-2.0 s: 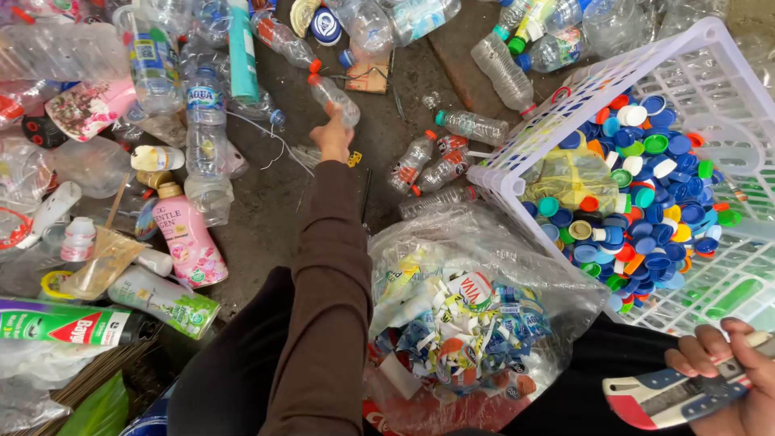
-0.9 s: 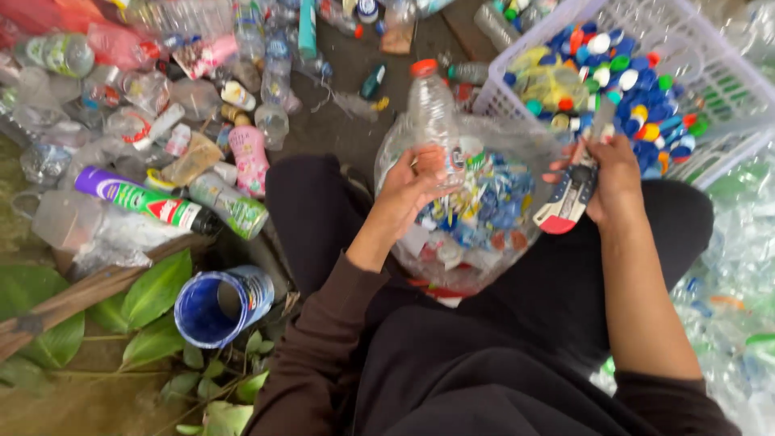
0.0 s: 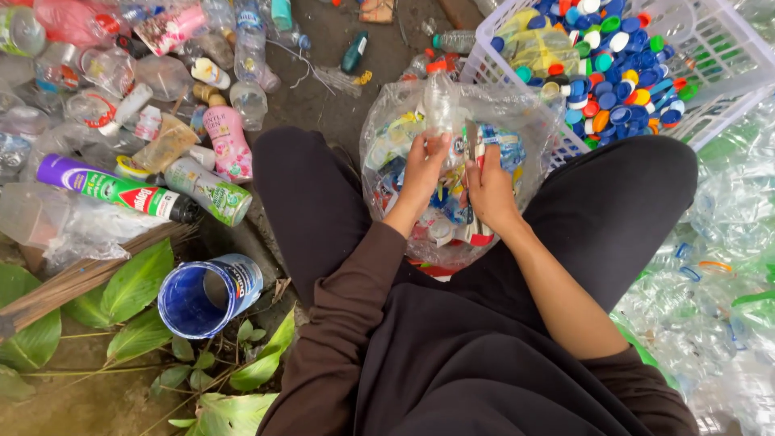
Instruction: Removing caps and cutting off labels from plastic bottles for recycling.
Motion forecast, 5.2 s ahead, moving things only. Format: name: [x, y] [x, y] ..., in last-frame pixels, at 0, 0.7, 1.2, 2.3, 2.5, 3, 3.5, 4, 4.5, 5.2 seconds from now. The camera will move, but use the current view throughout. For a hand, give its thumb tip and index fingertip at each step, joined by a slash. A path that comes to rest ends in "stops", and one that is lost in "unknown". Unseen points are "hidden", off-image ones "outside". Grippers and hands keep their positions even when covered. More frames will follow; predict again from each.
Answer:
red and white utility knife: [475, 176] [465, 172] [469, 217] [473, 217] [484, 180] [486, 169] [508, 155] [523, 149] [517, 147] [533, 151]
clear plastic bottle: [440, 111] [437, 110] [426, 101] [428, 113] [438, 116] [462, 129] [447, 132] [444, 118] [450, 118] [478, 162]
orange-red bottle cap: [437, 68] [437, 67] [430, 59] [427, 67] [442, 72] [470, 84] [449, 83] [451, 66] [481, 71] [520, 140]
clear and orange bottle label: [443, 143] [438, 138] [424, 129] [428, 142] [438, 147] [456, 157] [476, 162] [481, 151] [475, 147] hidden
left hand: [446, 134]/[434, 131] [454, 139]/[433, 128] [436, 132]/[411, 117] [436, 139]/[420, 126] [447, 141]/[428, 128] [478, 158]/[445, 139] [440, 138]/[439, 137] [443, 140]/[436, 130] [456, 143]/[436, 116] [466, 170]/[462, 147]
right hand: [468, 163]/[470, 165] [456, 169]/[465, 163] [448, 199]/[454, 192] [457, 198]/[460, 194] [463, 172]/[478, 171] [469, 167]/[482, 178] [491, 161]/[500, 163] [508, 155]/[519, 156] [497, 142]/[500, 137] [518, 128]/[515, 138]

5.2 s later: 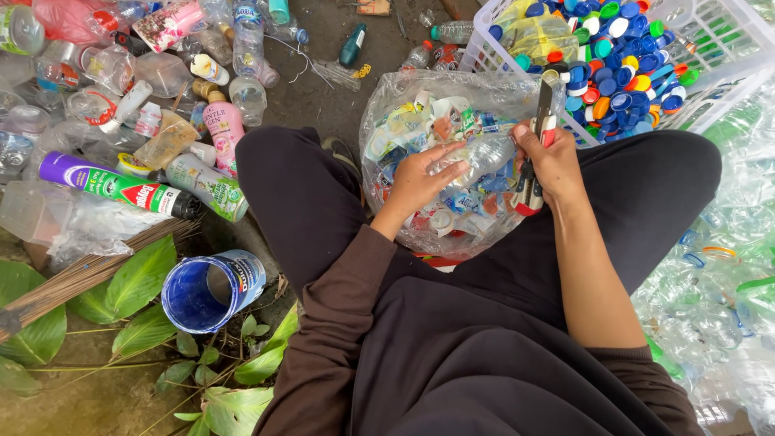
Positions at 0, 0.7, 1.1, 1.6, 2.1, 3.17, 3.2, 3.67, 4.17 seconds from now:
red and white utility knife: [536, 148] [533, 147] [524, 150] [560, 144] [576, 139] [497, 158] [498, 158] [514, 153] [497, 171]
clear plastic bottle: [481, 159] [483, 173] [479, 175] [465, 192] [466, 182] [466, 187] [465, 187] [473, 169] [459, 160]
orange-red bottle cap: [523, 137] [510, 139] [502, 146] [526, 135] hidden hidden hidden hidden hidden
left hand: [469, 167]/[464, 144] [483, 204]/[469, 151] [483, 203]/[475, 154] [473, 183]/[491, 180] [472, 167]/[470, 157] [464, 155]/[462, 149] [464, 154]/[463, 149] [479, 160]/[472, 147] [458, 147]/[449, 130]
right hand: [521, 125]/[518, 135] [513, 133]/[514, 157] [500, 144]/[502, 157] [533, 147]/[519, 132] [561, 108]/[553, 103] [466, 161]/[479, 166] [466, 160]/[479, 167] [481, 153]/[489, 148] [467, 170]/[476, 162]

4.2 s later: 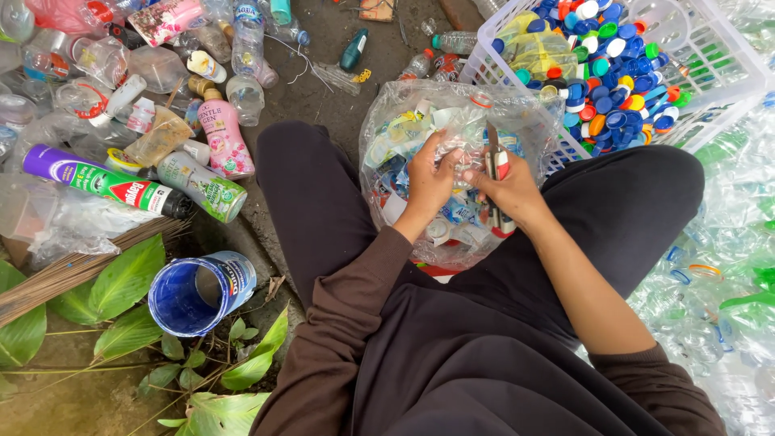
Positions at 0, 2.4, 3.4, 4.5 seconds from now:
red and white utility knife: [498, 176] hidden [604, 87] [543, 140]
clear plastic bottle: [417, 67] [406, 35] [456, 5] [467, 137]
orange-red bottle cap: [429, 53] outside outside [528, 125]
clear and orange bottle label: hidden [399, 41] outside [440, 140]
left hand: [459, 150]/[451, 133] [400, 56]/[383, 51] [389, 23]/outside [425, 133]/[426, 145]

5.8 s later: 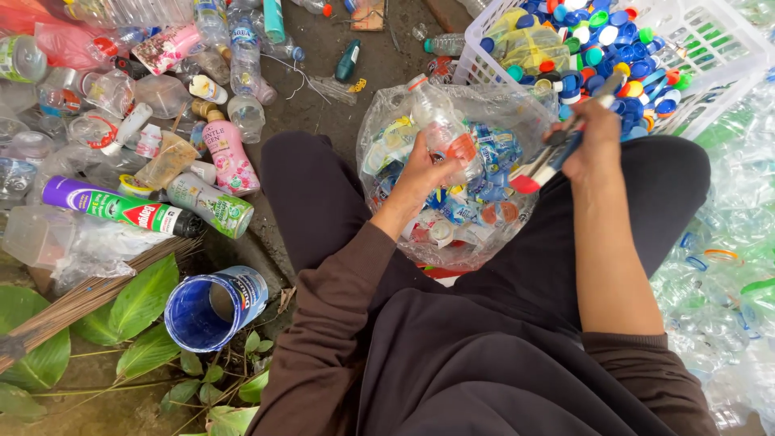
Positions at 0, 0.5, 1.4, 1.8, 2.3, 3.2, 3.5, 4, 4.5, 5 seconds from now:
red and white utility knife: [564, 139] [486, 202] [493, 204] [497, 228] [493, 220] [496, 173] [502, 171] [511, 176] [482, 193] [471, 195]
clear plastic bottle: [443, 127] [438, 121] [440, 108] [435, 109] [440, 111] [451, 121] [447, 137] [431, 124] [442, 135] [426, 156]
clear and orange bottle label: [458, 149] [449, 147] [446, 141] [441, 143] [443, 147] [452, 156] [461, 165] [488, 155] hidden hidden
left hand: [464, 163]/[441, 137] [451, 133]/[437, 123] [441, 126]/[434, 105] [435, 128]/[430, 109] [442, 132]/[433, 109] [469, 149]/[451, 134] [453, 144]/[455, 141] [444, 137]/[432, 117] [453, 140]/[445, 138] [426, 132]/[427, 128]
right hand: [576, 100]/[586, 107] [471, 161]/[474, 161] [473, 173]/[484, 173] [472, 195]/[483, 190] [471, 187]/[481, 181] [476, 159]/[483, 171] [488, 160]/[495, 169] [494, 166]/[505, 169] [452, 181]/[462, 178] [445, 183]/[451, 184]

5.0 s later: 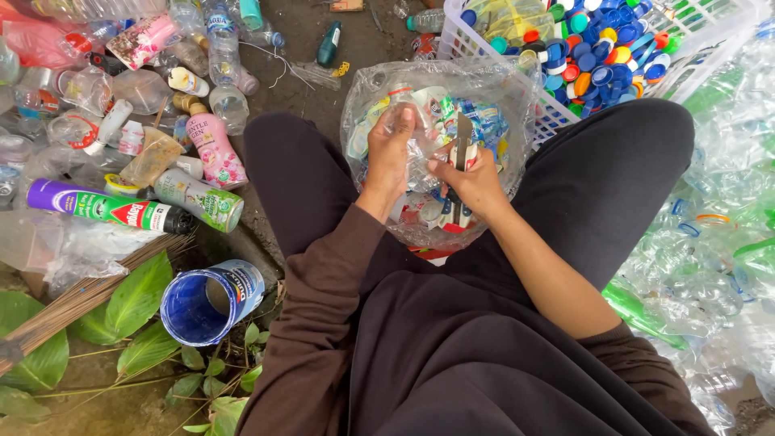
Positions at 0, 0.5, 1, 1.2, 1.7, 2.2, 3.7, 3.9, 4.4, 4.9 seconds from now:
red and white utility knife: [460, 172] [457, 175] [669, 195] [759, 284] [678, 289] hidden [612, 52] [538, 94] [498, 111] [491, 146]
clear plastic bottle: [412, 136] [417, 155] [711, 75] hidden hidden hidden hidden hidden hidden hidden
clear plastic bottle with orange label and cap: hidden hidden hidden hidden hidden outside outside [440, 27] [422, 113] [408, 107]
left hand: [410, 111]/[412, 107] [372, 105]/[402, 129] [334, 51]/[352, 30] [213, 1]/outside outside unknown
right hand: [433, 162]/[439, 163] [424, 174]/[430, 157] [708, 165]/[720, 158] outside [713, 281]/[714, 276] unknown

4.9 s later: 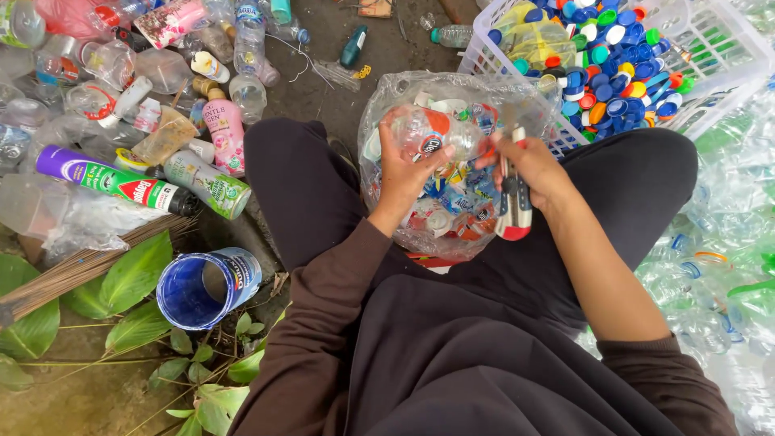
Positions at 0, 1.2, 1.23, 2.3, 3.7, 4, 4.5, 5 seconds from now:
red and white utility knife: [512, 179] [522, 151] [521, 150] [533, 152] [529, 155] [537, 140] [515, 136] [530, 153]
clear plastic bottle with orange label and cap: [436, 134] [459, 161] [459, 161] [473, 171] [468, 187] [467, 187] [480, 174] [469, 190]
left hand: [454, 150]/[403, 108] [460, 187]/[449, 148] [461, 187]/[450, 149] [487, 192]/[471, 152] [480, 202]/[475, 167] [461, 192]/[482, 177] [475, 196]/[471, 144] [485, 178]/[491, 168]
right hand: [494, 137]/[486, 153] [498, 133]/[498, 149] [499, 134]/[499, 149] [506, 140]/[503, 142] [508, 139]/[499, 141] [513, 136]/[502, 136] [500, 137]/[508, 149] [505, 136]/[500, 139]

